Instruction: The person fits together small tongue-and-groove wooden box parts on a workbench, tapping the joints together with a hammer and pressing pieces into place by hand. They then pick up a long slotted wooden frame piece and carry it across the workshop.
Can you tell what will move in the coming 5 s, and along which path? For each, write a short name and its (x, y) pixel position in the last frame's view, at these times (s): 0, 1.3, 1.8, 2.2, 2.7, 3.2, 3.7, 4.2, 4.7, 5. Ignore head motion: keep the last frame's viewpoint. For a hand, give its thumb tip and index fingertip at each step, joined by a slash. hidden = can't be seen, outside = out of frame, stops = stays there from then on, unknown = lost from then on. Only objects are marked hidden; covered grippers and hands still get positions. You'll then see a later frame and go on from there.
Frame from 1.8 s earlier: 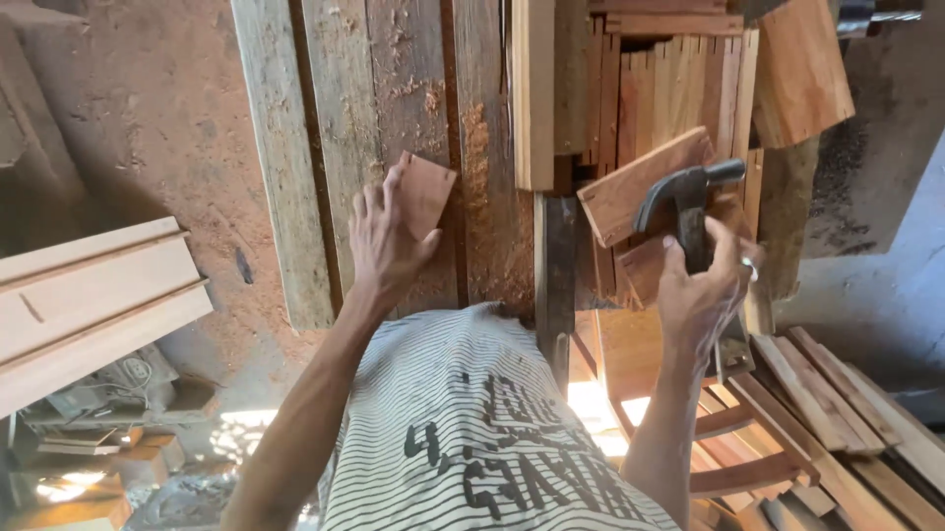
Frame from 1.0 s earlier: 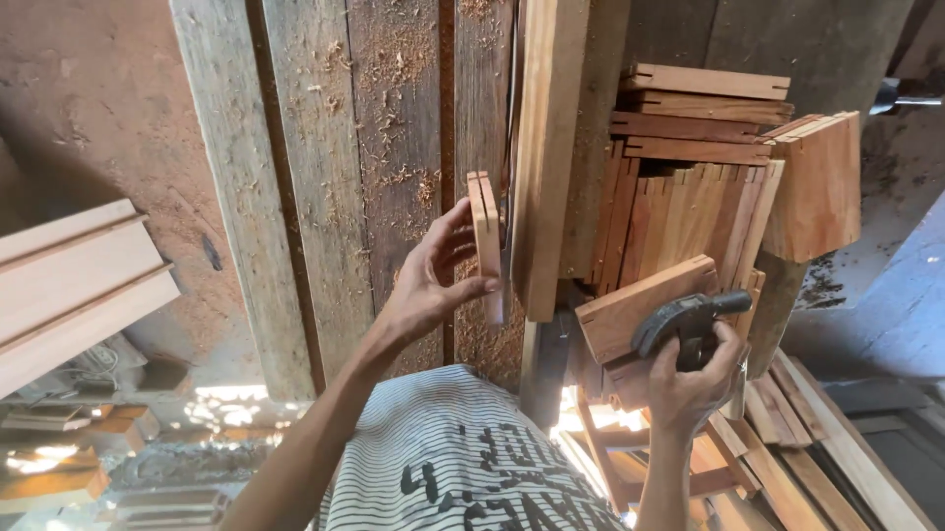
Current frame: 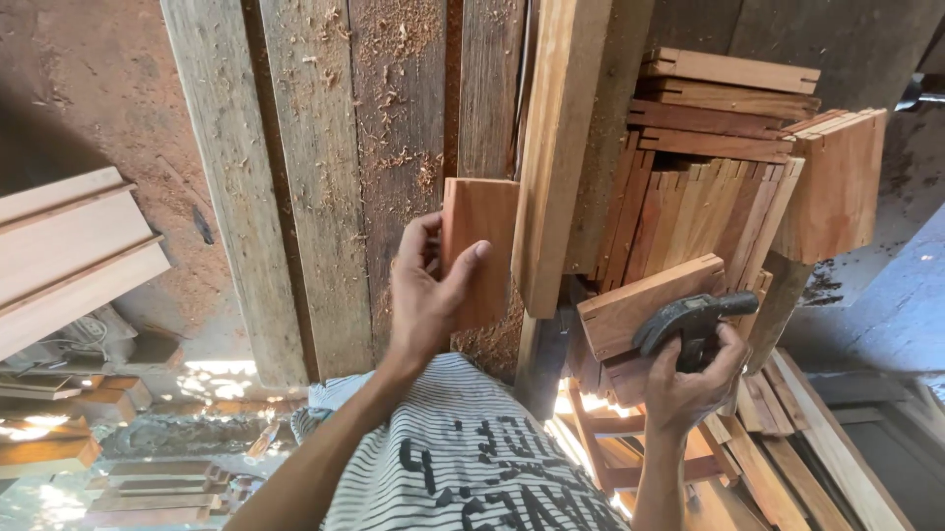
small slotted wooden board: (478, 248) (526, 187) (527, 184) (527, 182) (527, 178) (528, 172) (523, 199) (525, 178) (467, 276) (398, 310)
left hand: (488, 257)/(460, 219) (523, 224)/(514, 182) (521, 221)/(514, 179) (523, 220)/(514, 176) (525, 217)/(514, 174) (525, 212)/(514, 169) (521, 235)/(513, 188) (522, 208)/(514, 162) (449, 289)/(430, 239) (373, 304)/(398, 285)
right hand: (677, 337)/(712, 327) (684, 342)/(715, 342) (686, 337)/(716, 342) (685, 344)/(717, 339) (683, 335)/(717, 340) (683, 345)/(720, 345) (679, 352)/(713, 342) (678, 348)/(713, 337) (675, 342)/(705, 331) (675, 325)/(707, 323)

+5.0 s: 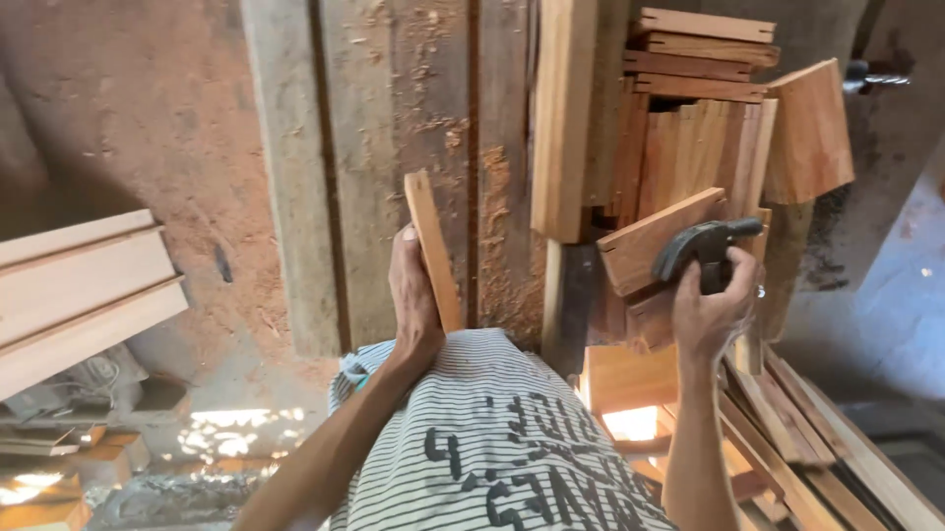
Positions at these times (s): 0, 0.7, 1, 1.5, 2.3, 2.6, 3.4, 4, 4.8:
small slotted wooden board: (434, 251) (424, 348) (429, 356) (419, 364) (534, 432) (518, 432) (444, 344) (474, 311) (535, 197)
claw hammer: (712, 268) (713, 266) (712, 265) (698, 288) (698, 288) (698, 288) (698, 288) (698, 288) (707, 289)
left hand: (413, 239)/(433, 232) (381, 325)/(421, 284) (380, 336)/(422, 291) (415, 394)/(404, 307) (462, 434)/(458, 394) (450, 425)/(446, 389) (434, 366)/(405, 282) (502, 338)/(448, 255) (534, 197)/(518, 180)
right hand: (692, 265)/(722, 257) (697, 256)/(727, 252) (696, 253)/(724, 257) (734, 336)/(757, 315) (630, 445)/(593, 425) (609, 453)/(573, 432) (458, 389)/(473, 355) (664, 315)/(723, 293) (682, 296)/(716, 284)

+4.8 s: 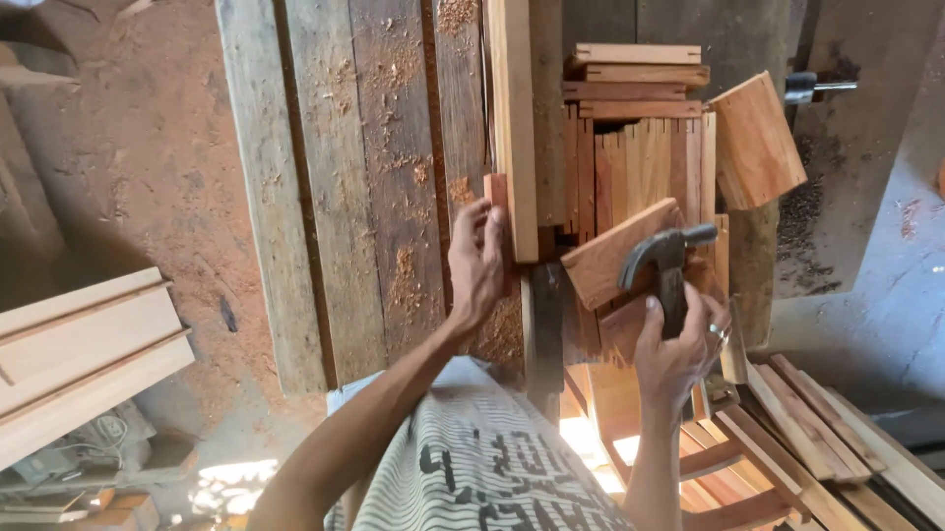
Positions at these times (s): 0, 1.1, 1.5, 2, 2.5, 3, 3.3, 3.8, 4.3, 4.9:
small slotted wooden board: (498, 218) (468, 258) (417, 354) (483, 465) (498, 484) (503, 478) (496, 456) (479, 433) (498, 465) (509, 475)
left hand: (496, 218)/(481, 204) (455, 250)/(444, 233) (364, 333)/(410, 302) (474, 445)/(521, 402) (489, 475)/(560, 439) (482, 489)/(550, 409) (466, 490)/(543, 391) (436, 481)/(495, 373) (501, 516)/(507, 410) (505, 514)/(543, 424)
right hand: (651, 302)/(682, 287) (646, 289)/(676, 280) (656, 296)/(696, 286) (474, 500)/(545, 411) (489, 524)/(579, 460) (504, 513)/(589, 448) (479, 523)/(574, 454) (448, 503)/(487, 467) outside/(499, 504) outside/(458, 504)

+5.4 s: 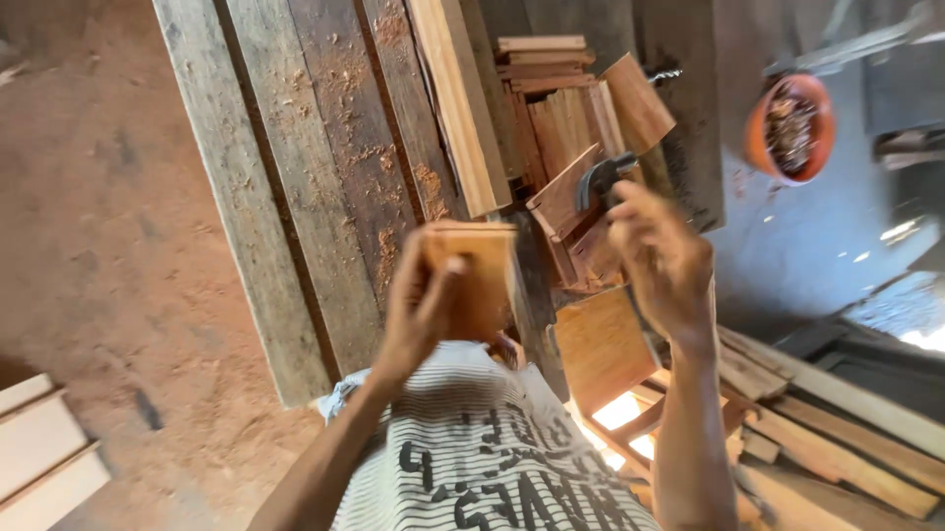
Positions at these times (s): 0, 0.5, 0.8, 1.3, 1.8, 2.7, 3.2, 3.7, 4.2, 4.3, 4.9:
small slotted wooden board: (472, 283) (421, 247) (454, 187) (412, 259) (414, 249) stops
claw hammer: (608, 192) (608, 192) (608, 192) (668, 308) (544, 430) (505, 378) (501, 375) (497, 377) (505, 373) (501, 371) (554, 383)
left hand: (456, 259)/(454, 229) (423, 212)/(395, 207) (465, 165)/(448, 155) (437, 243)/(424, 223) (508, 316)/(556, 296) (526, 313)/(535, 303) (525, 296)/(529, 298) (524, 302)/(529, 298) (525, 296)/(529, 299) (524, 299)/(528, 299) (529, 291)/(528, 301)
right hand: (619, 228)/(623, 190) (636, 245)/(653, 227) (618, 250)/(639, 222) (645, 344)/(674, 326) (531, 436)/(543, 408) (495, 389)/(513, 363) (493, 387)/(509, 363) (489, 388)/(504, 362) (493, 383)/(509, 359) (493, 384)/(510, 359) (539, 421)/(553, 380)

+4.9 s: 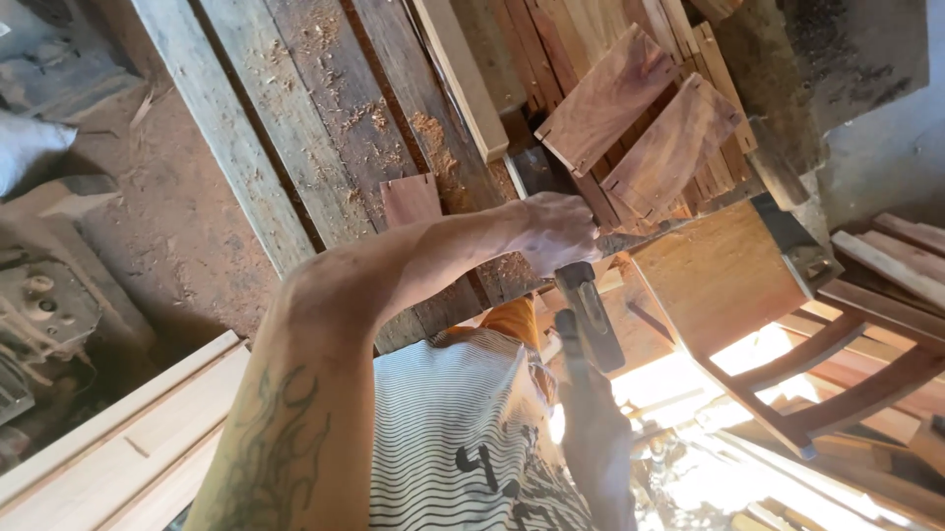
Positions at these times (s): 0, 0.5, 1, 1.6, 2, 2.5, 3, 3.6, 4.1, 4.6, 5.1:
small slotted wooden board: (413, 209) (413, 209) (419, 226) (401, 151) (412, 119) (450, 91) (450, 84) (448, 78) (446, 75) (445, 70) (451, 96)
claw hammer: (573, 351) (592, 313) (655, 182) (644, 101) (631, 87) (648, 97) (644, 90) (651, 95) (659, 103) (663, 107) (648, 96)
left hand: (558, 237)/(557, 249) (557, 253)/(557, 254) (457, 239)/(384, 181) (399, 133)/(375, 128) (405, 107)/(385, 101) (446, 92)/(423, 72) (444, 86)/(420, 64) (442, 76)/(415, 55) (438, 71)/(411, 47) (434, 61)/(408, 40) (439, 84)/(414, 61)
right hand: (562, 390)/(574, 346) (607, 363)/(611, 327) (632, 199)/(664, 171) (628, 110)/(656, 94) (614, 98)/(643, 73) (623, 108)/(662, 88) (621, 102)/(655, 81) (628, 107)/(663, 88) (635, 112)/(672, 91) (639, 114)/(679, 95) (627, 106)/(664, 82)

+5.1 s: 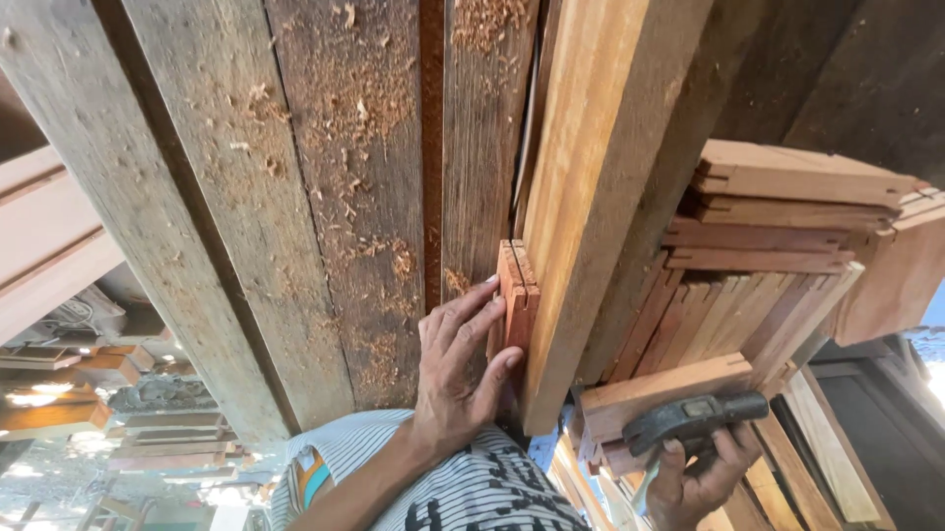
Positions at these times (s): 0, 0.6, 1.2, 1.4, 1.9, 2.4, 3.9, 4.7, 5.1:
small slotted wooden board: (515, 313) (369, 410) outside outside outside outside (394, 373) stops
claw hammer: (695, 440) (687, 439) (679, 444) (680, 440) (675, 445) (683, 457) (561, 484) stops
left hand: (514, 349)/(499, 296) (351, 458)/(323, 356) outside outside outside outside (537, 411)/(571, 441) (515, 431)/(536, 435) (515, 432)/(535, 437)
right hand: (673, 445)/(716, 422) (666, 432)/(707, 424) (666, 434)/(708, 433) (664, 428)/(708, 426) (662, 434)/(704, 432) (671, 443)/(714, 458) (554, 471)/(546, 457) (561, 463)/(554, 450) (562, 464)/(556, 460)

